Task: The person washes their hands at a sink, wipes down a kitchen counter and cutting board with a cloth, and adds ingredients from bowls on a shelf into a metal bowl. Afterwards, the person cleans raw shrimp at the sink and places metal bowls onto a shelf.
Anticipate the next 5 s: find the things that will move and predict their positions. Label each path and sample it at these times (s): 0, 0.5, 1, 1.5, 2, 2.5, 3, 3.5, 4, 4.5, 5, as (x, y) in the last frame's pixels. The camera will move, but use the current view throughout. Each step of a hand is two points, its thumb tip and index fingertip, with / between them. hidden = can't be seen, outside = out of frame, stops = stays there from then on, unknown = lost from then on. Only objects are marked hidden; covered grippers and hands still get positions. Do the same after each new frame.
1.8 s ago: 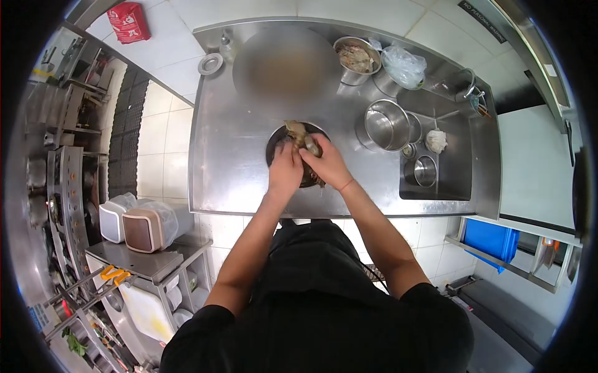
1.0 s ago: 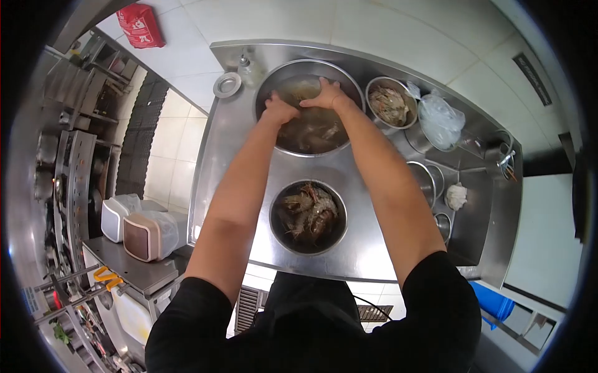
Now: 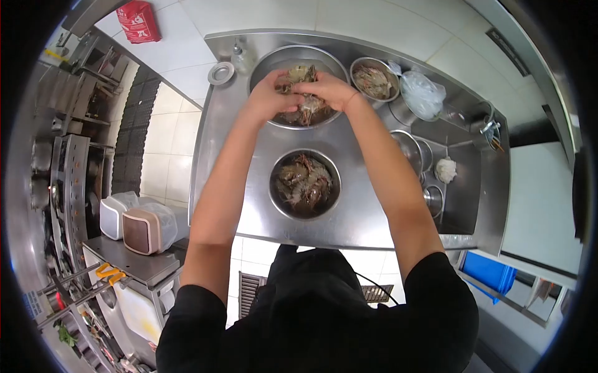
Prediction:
large steel mixing bowl: (299, 86) (299, 86) (299, 86) (299, 86) (299, 86) (299, 86) (299, 86) (298, 87) (298, 91) (300, 95) (383, 114)
handful of raw shrimp: (301, 89) (299, 177) hidden hidden hidden hidden hidden hidden hidden hidden hidden
handful of raw shrimp: (306, 111) (306, 111) (303, 106) (303, 114) (301, 113) (298, 133) hidden hidden hidden hidden hidden
left hand: (300, 102)/(288, 75) (293, 189)/(289, 162) (298, 123)/(284, 87) (299, 123)/(299, 107) (300, 113)/(306, 99) (295, 145)/(299, 123) (284, 183)/(278, 163) (275, 113)/(284, 117) (275, 119)/(285, 117) (270, 121)/(278, 119) (320, 121)/(322, 121)
right hand: (295, 91)/(290, 85) (305, 182)/(307, 163) (308, 113)/(302, 83) (308, 122)/(302, 105) (299, 106)/(297, 106) (301, 132)/(296, 123) (297, 124)/(301, 112) (292, 112)/(292, 98) (306, 124)/(304, 121) (305, 176)/(303, 165) (438, 148)/(435, 140)

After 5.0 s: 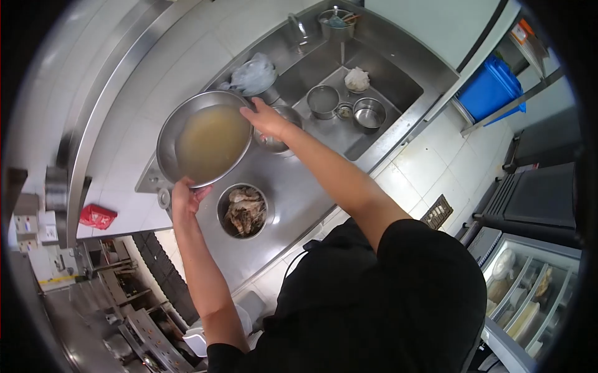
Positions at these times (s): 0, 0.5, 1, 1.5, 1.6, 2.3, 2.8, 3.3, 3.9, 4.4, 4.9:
large steel mixing bowl: (206, 139) (301, 90) (324, 77) (341, 54) (345, 52) (268, 113) (297, 152) stops
steel pot of whole shrimp: (244, 211) (244, 211) (244, 211) (244, 211) (244, 211) (244, 211) (244, 211) (244, 211) (195, 254) (56, 246) (68, 143)
steel pot of pale shrimp pieces: (224, 110) (224, 110) (224, 110) (224, 110) (224, 110) (224, 110) (224, 110) (224, 115) (186, 166) (67, 124) (81, 94)
empty steel pot: (279, 130) (279, 130) (279, 130) (282, 125) (277, 126) (351, 123) (355, 134) stops
left hand: (192, 178)/(199, 175) (283, 108)/(287, 113) (311, 78)/(305, 81) (323, 61)/(318, 40) (324, 65)/(324, 37) (269, 153)/(270, 151) (297, 187)/(299, 185) (254, 235)/(257, 240) (190, 284)/(185, 289) (41, 280)/(39, 282) (44, 171)/(46, 172)
right hand: (243, 110)/(255, 100) (335, 87)/(345, 76) (350, 93)/(352, 87) (315, 138)/(301, 125) (309, 140)/(297, 129) (363, 136)/(364, 131) (311, 97)/(310, 96) (227, 133)/(231, 124) (200, 172)/(200, 155) (32, 133)/(47, 113) (67, 100)/(73, 80)

